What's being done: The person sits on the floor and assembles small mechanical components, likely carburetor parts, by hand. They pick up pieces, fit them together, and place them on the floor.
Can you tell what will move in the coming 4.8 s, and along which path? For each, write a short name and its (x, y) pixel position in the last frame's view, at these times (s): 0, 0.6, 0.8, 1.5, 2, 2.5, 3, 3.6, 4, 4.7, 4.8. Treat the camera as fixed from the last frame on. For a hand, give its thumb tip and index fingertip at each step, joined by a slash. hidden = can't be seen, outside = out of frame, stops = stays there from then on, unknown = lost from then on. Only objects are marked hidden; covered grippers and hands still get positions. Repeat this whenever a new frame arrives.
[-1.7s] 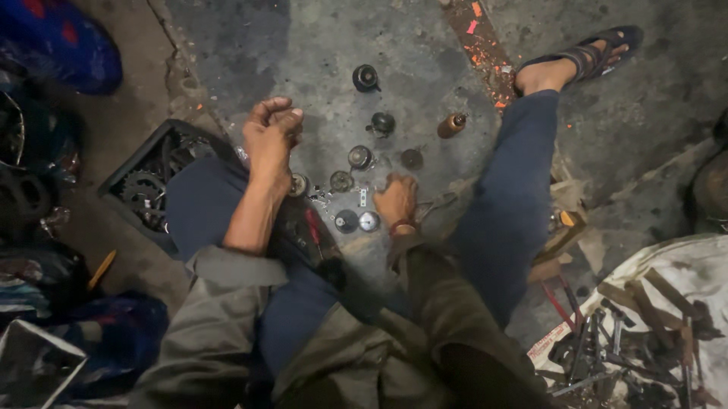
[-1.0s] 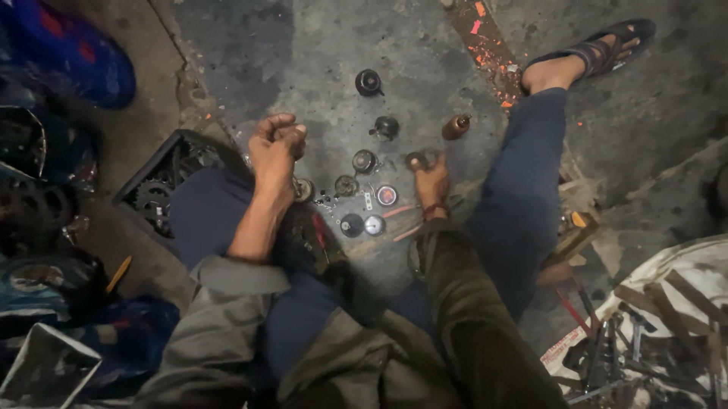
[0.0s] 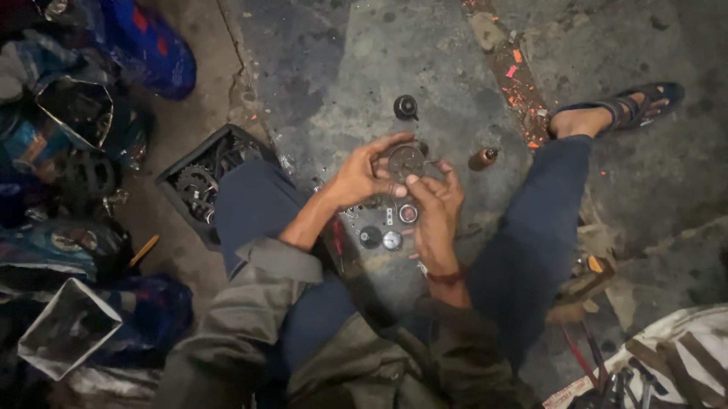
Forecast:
round metal bell base with lever: (406, 164) (391, 163) stops
left hand: (403, 193)/(412, 138) (381, 185)/(399, 143) (380, 179)/(396, 139) (380, 183)/(399, 143) (380, 182)/(398, 141) (378, 180)/(395, 138) (380, 181)/(398, 142) (372, 157)/(399, 148) stops
right hand: (411, 177)/(432, 157) (424, 173)/(425, 167) (419, 178)/(421, 171) (424, 177)/(425, 170) (421, 179)/(423, 172) (417, 181)/(419, 173) (421, 180)/(423, 172) (417, 181)/(420, 175) (419, 179)/(421, 175) (422, 178)/(423, 174) (431, 173)/(433, 169)

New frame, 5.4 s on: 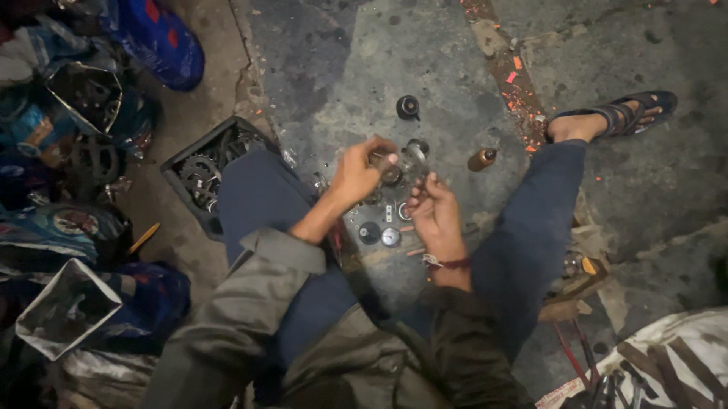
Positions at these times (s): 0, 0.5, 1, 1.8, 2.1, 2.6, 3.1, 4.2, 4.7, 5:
round metal bell base with lever: (413, 162) (412, 166) (410, 167) (409, 173) (404, 177) stops
left hand: (396, 157)/(396, 146) (399, 158)/(399, 152) (400, 166)/(394, 160) (395, 167)/(400, 153) (395, 160)/(397, 148) (392, 161)/(397, 148) (389, 163)/(394, 151) (393, 165)/(398, 144) stops
right hand: (434, 174)/(430, 179) (415, 178)/(422, 175) (414, 185)/(414, 162) (407, 189)/(412, 162) (404, 186)/(408, 171) (403, 187)/(409, 167) stops

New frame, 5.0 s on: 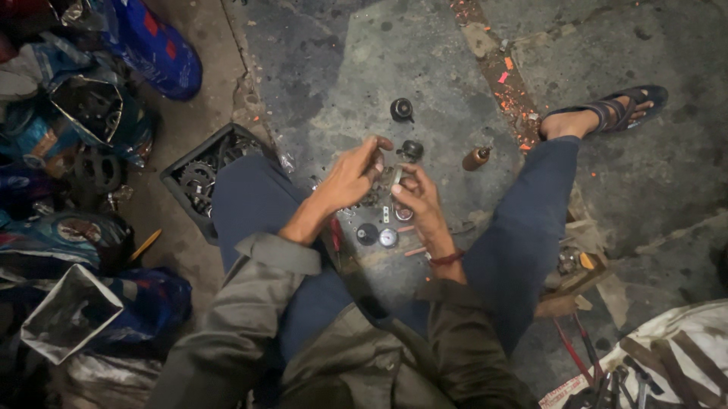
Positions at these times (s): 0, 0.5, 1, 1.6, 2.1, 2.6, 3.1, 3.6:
round metal bell base with lever: (395, 178) (396, 179) (393, 180) (396, 179) (400, 180) (404, 175) (422, 175) (407, 178)
left hand: (380, 166)/(386, 144) (383, 165)/(390, 144) (382, 162)/(387, 144) (377, 165)/(386, 150) (384, 164)/(397, 161) stops
right hand: (394, 188)/(396, 166) (397, 188)/(399, 166) (397, 190)/(395, 166) (399, 189)/(398, 166) (403, 187)/(398, 163) (416, 182)/(402, 162) (446, 171)/(408, 167) (430, 170)/(406, 172)

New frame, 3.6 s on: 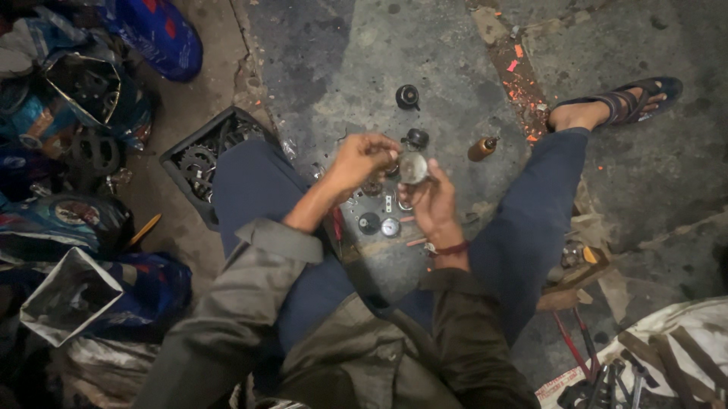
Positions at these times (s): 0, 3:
left hand: (396, 154)/(402, 149) (100, 311)/(98, 308)

